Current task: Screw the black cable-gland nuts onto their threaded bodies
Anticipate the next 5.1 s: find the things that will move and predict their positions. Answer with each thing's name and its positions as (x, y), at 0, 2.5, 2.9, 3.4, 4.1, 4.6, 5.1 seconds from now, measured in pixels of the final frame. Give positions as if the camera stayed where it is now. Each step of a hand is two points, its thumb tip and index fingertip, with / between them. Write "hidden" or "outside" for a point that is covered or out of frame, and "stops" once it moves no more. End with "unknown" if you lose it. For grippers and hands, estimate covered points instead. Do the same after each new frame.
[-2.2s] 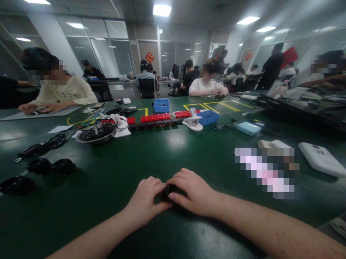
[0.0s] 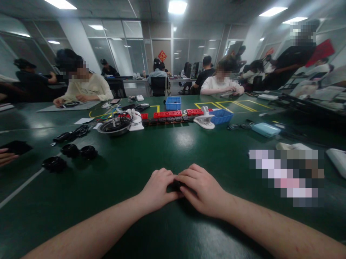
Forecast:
right hand: (184, 187)/(175, 184) (180, 195)/(179, 180) (182, 189)/(178, 180) (182, 187)/(178, 179) (183, 186)/(179, 180) (179, 193)/(177, 181) (177, 203)/(172, 191)

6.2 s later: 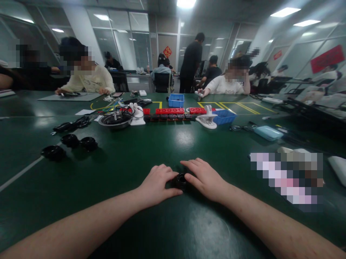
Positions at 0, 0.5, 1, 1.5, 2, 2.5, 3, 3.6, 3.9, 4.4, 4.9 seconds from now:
black cable-gland nut: (181, 180) (181, 179) (181, 180) (182, 180) (186, 173) (190, 171) stops
right hand: (183, 175)/(180, 164) (177, 194)/(175, 175) (180, 190)/(176, 176) (179, 190)/(176, 176) (184, 183)/(182, 168) (189, 178)/(185, 165) (188, 178)/(185, 164) (187, 179)/(186, 167) (185, 180)/(192, 178) (184, 181)/(187, 180) (187, 177)/(187, 177)

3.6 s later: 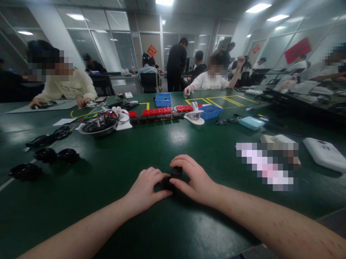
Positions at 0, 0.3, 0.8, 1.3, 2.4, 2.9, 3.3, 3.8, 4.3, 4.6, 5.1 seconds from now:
left hand: (171, 192)/(168, 183) (170, 190)/(166, 182) (170, 190)/(166, 183) (171, 190)/(166, 183) (171, 190)/(169, 173) (170, 191)/(160, 185) (175, 184)/(167, 160) (186, 179)/(179, 155) (185, 174)/(181, 147) (185, 174)/(179, 147) (189, 185)/(183, 152)
right hand: (173, 179)/(171, 168) (171, 181)/(179, 178) (171, 182)/(174, 180) (173, 178)/(173, 177) (179, 173)/(179, 172) (176, 166)/(180, 170) (177, 163)/(180, 168) (178, 161)/(177, 165) (177, 158)/(174, 159) (176, 159)/(174, 160) (178, 165)/(175, 162)

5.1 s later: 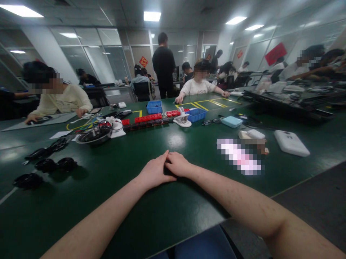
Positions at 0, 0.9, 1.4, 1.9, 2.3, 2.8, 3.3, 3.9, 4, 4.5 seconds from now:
left hand: (175, 178)/(169, 151) (172, 186)/(170, 157) (171, 187)/(169, 155) (161, 170)/(154, 150) (144, 155)/(136, 147) (121, 157)/(117, 153) (91, 169)/(87, 167) (76, 172)/(60, 167) (75, 171)/(57, 163) (74, 166)/(52, 157)
right hand: (166, 163)/(164, 161) (163, 170)/(162, 164) (162, 170)/(161, 163) (161, 166)/(162, 162) stops

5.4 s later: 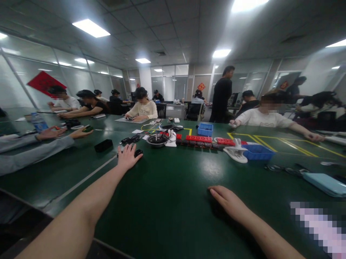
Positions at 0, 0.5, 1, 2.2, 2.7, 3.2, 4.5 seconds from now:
black cable gland with nut: (130, 150) (130, 150) (130, 150) hidden (121, 146) (128, 150) hidden
left hand: (142, 154)/(136, 145) (171, 196)/(173, 173) (238, 220)/(232, 187) unknown
right hand: (211, 189)/(207, 190) (211, 187)/(207, 190) (228, 176)/(216, 184) (219, 179)/(213, 189) (218, 180)/(212, 187) (217, 183)/(212, 188) (216, 183)/(212, 189)

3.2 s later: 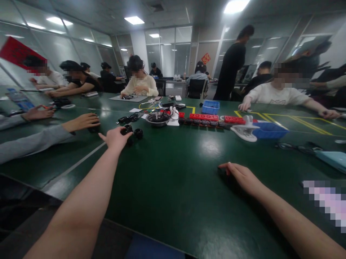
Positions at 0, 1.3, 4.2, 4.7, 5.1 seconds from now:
black cable gland with nut: (126, 130) hidden hidden (147, 130) (153, 133)
left hand: (131, 131)/(125, 129) (139, 131)/(130, 125) unknown

